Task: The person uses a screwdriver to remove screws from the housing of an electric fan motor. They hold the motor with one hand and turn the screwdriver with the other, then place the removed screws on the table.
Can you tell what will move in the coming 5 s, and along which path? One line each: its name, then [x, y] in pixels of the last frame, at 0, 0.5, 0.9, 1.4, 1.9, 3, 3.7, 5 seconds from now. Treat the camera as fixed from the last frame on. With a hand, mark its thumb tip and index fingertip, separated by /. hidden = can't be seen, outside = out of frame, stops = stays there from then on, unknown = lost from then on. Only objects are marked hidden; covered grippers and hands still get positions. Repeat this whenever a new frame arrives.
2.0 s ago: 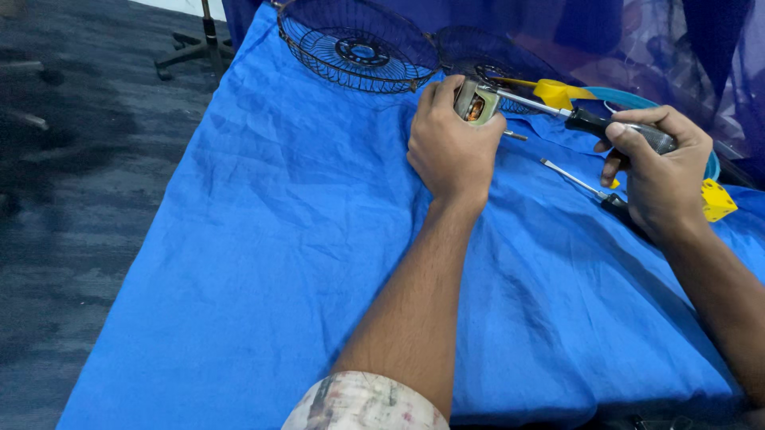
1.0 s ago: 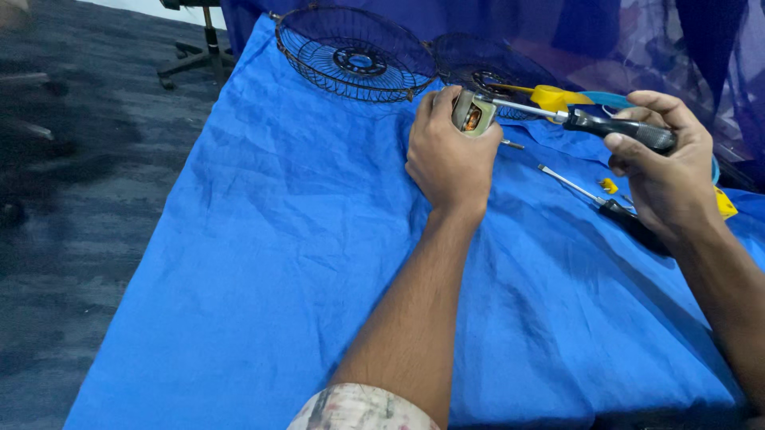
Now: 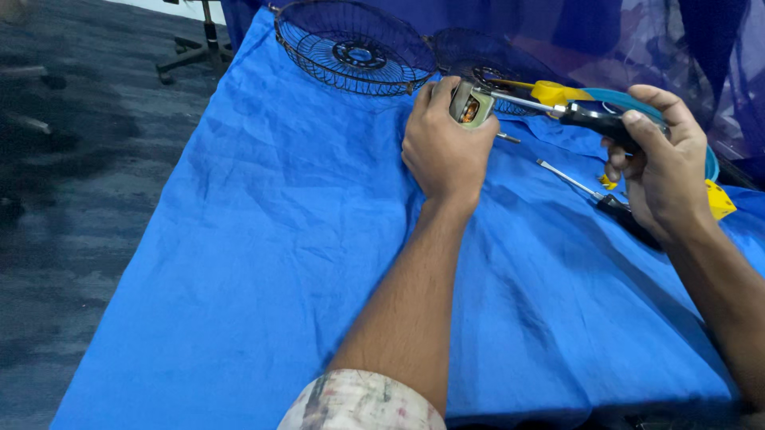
black-handled screwdriver: [573, 113] [561, 121] [562, 119] [564, 121] [574, 114] [565, 115] [559, 122] [563, 116]
right hand: [629, 118]/[626, 99] [615, 119]/[594, 126] [601, 130]/[595, 120] [610, 129]/[593, 126] [619, 120]/[602, 111] [629, 120]/[607, 118] [626, 111]/[587, 127] [621, 130]/[608, 119]

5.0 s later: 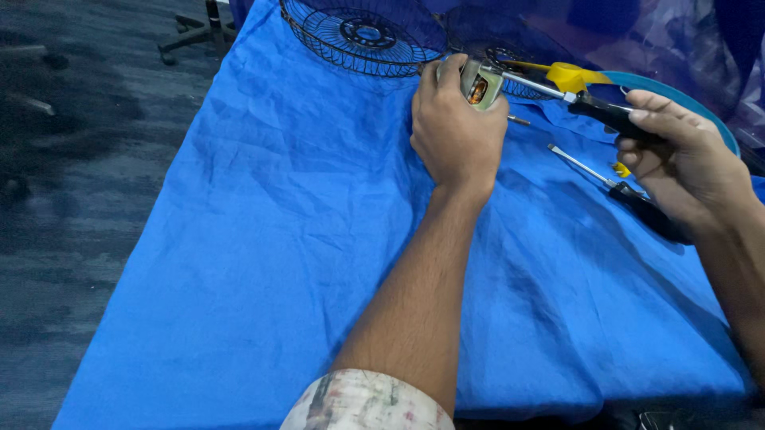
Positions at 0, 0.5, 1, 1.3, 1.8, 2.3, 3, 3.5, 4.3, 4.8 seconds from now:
black-handled screwdriver: [581, 103] [577, 104] [576, 105] [578, 111] [568, 118] [582, 105] [588, 98] [583, 99] stops
right hand: [643, 117]/[629, 106] [631, 122]/[617, 113] [639, 119]/[622, 112] [635, 110]/[609, 123] [622, 116]/[595, 132] [620, 121]/[624, 104] [632, 114]/[638, 99] [628, 114]/[634, 100] [656, 101]/[629, 125] [655, 98]/[640, 115]

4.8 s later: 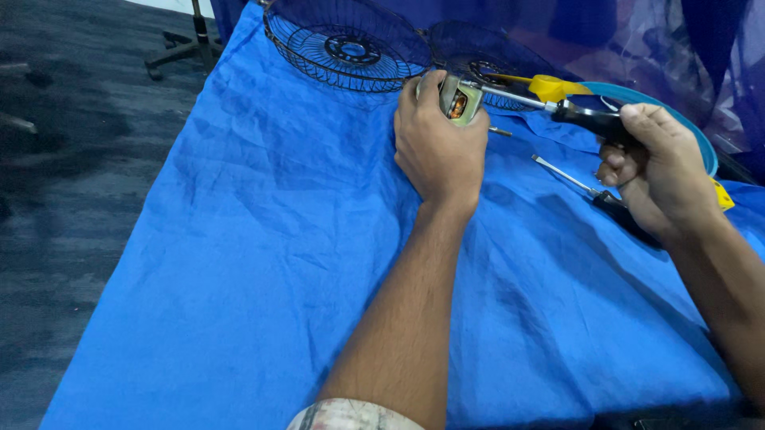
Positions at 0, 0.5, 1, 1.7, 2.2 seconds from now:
right hand: [633, 109]/[620, 126] [625, 114]/[618, 123] [622, 123]/[612, 129] [619, 120]/[608, 141] [630, 123]/[619, 136]

